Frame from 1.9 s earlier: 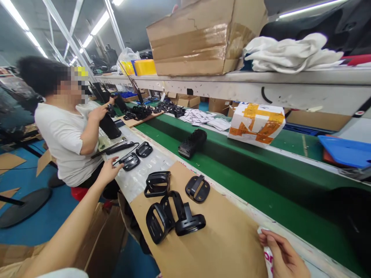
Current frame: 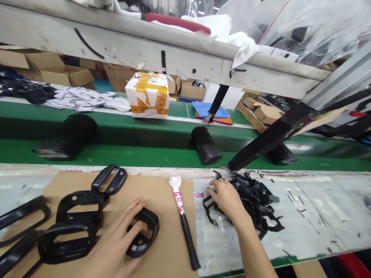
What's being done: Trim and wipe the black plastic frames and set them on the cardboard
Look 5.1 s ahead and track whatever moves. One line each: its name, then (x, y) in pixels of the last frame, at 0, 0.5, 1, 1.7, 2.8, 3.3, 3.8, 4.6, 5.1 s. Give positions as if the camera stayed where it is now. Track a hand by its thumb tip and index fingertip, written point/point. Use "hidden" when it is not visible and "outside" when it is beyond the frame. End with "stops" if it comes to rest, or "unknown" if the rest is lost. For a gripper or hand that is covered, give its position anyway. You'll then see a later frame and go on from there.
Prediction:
black plastic frame: (143, 232) (155, 225) (162, 171) (163, 174) (177, 185) (186, 180) stops
black U-shaped plastic handle: hidden (224, 175) (179, 149) (160, 168) (167, 170) (173, 168) (173, 168) (175, 167) (173, 171)
left hand: (139, 244)/(147, 234) (142, 217)/(142, 217) (160, 166)/(161, 171) (157, 168)/(161, 169) (164, 170)/(167, 176) (173, 184)/(172, 181) (173, 182)/(173, 179) (174, 183)/(173, 181) (169, 174)/(172, 183)
right hand: (210, 188)/(209, 188) (229, 174)/(229, 177) (183, 169)/(183, 167) (169, 187)/(160, 186) (166, 191)/(180, 167) (176, 180)/(189, 164) (177, 181)/(191, 164) (179, 182)/(191, 164) (185, 181)/(192, 165)

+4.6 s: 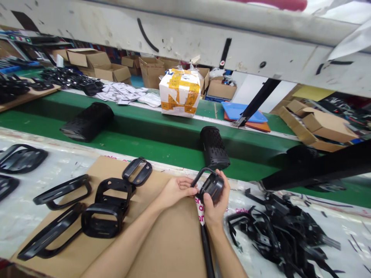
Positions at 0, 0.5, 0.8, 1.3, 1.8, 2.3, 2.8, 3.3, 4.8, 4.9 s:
black plastic frame: (212, 188) (211, 188) (208, 186) (198, 193) (195, 193) (194, 194) (202, 191) hidden (194, 193) (195, 194)
black U-shaped plastic handle: (201, 173) (199, 177) (196, 175) (181, 190) (179, 190) (178, 192) (190, 177) hidden (186, 190) (187, 189)
left hand: (200, 191)/(197, 187) (195, 180)/(196, 189) (192, 177)/(192, 188) (188, 170)/(187, 185) (187, 170)/(183, 184) (187, 172)/(180, 187) (195, 190)/(185, 196) unknown
right hand: (206, 191)/(220, 173) (212, 191)/(220, 174) (205, 190)/(215, 173) (196, 202)/(201, 175) (188, 200)/(197, 175) (188, 203)/(197, 176) (193, 197)/(205, 174) (197, 218)/(205, 197) (204, 233)/(203, 220) unknown

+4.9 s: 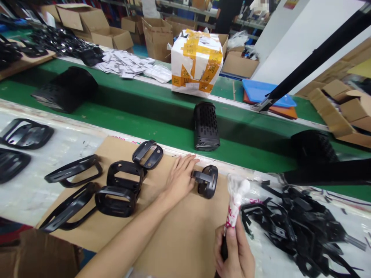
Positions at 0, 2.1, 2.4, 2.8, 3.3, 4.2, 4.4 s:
black plastic frame: (208, 181) (219, 188) (212, 195) (209, 185) stops
black U-shaped plastic handle: (199, 176) (205, 185) (201, 191) (202, 178) stops
hammer with white wrapped head: hidden (236, 211) (230, 214) (234, 222) (217, 224) (237, 231) (221, 222)
left hand: (189, 176)/(200, 162) (196, 175)/(196, 187) (197, 187)/(205, 175) (191, 178)/(201, 167) (192, 178)/(201, 166) stops

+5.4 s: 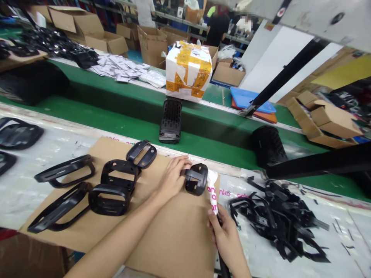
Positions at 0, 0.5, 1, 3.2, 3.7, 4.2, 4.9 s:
black plastic frame: (197, 178) (193, 185) (187, 194) (213, 189) (212, 189) (212, 190) (195, 182)
black U-shaped plastic handle: (189, 174) (180, 181) (167, 190) (195, 183) (194, 183) (197, 181) (192, 164)
hammer with white wrapped head: (216, 215) (212, 209) (222, 232) stops
right hand: (208, 207)/(205, 204) (212, 202)/(207, 192) (195, 189)/(192, 174) (208, 168)/(206, 171) (209, 169)/(207, 171) (210, 169)/(207, 171) (199, 178)/(210, 161)

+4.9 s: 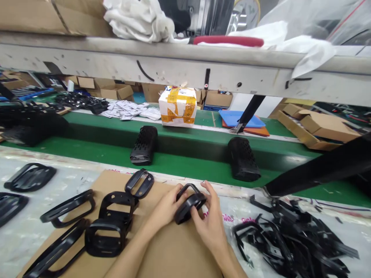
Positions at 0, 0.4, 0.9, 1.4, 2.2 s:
black plastic frame: (190, 207) (196, 220) (202, 224) (202, 223) (206, 202)
black U-shaped plastic handle: (186, 188) (180, 208) (186, 210) (184, 210) (200, 184)
left hand: (190, 190)/(189, 193) (186, 193)/(185, 210) (191, 194)/(190, 214) (191, 192)/(191, 214) (191, 202)/(196, 199)
right hand: (194, 202)/(203, 183) (198, 198)/(195, 191) (198, 199)/(195, 194) (198, 197)/(196, 194) (212, 192)/(214, 182)

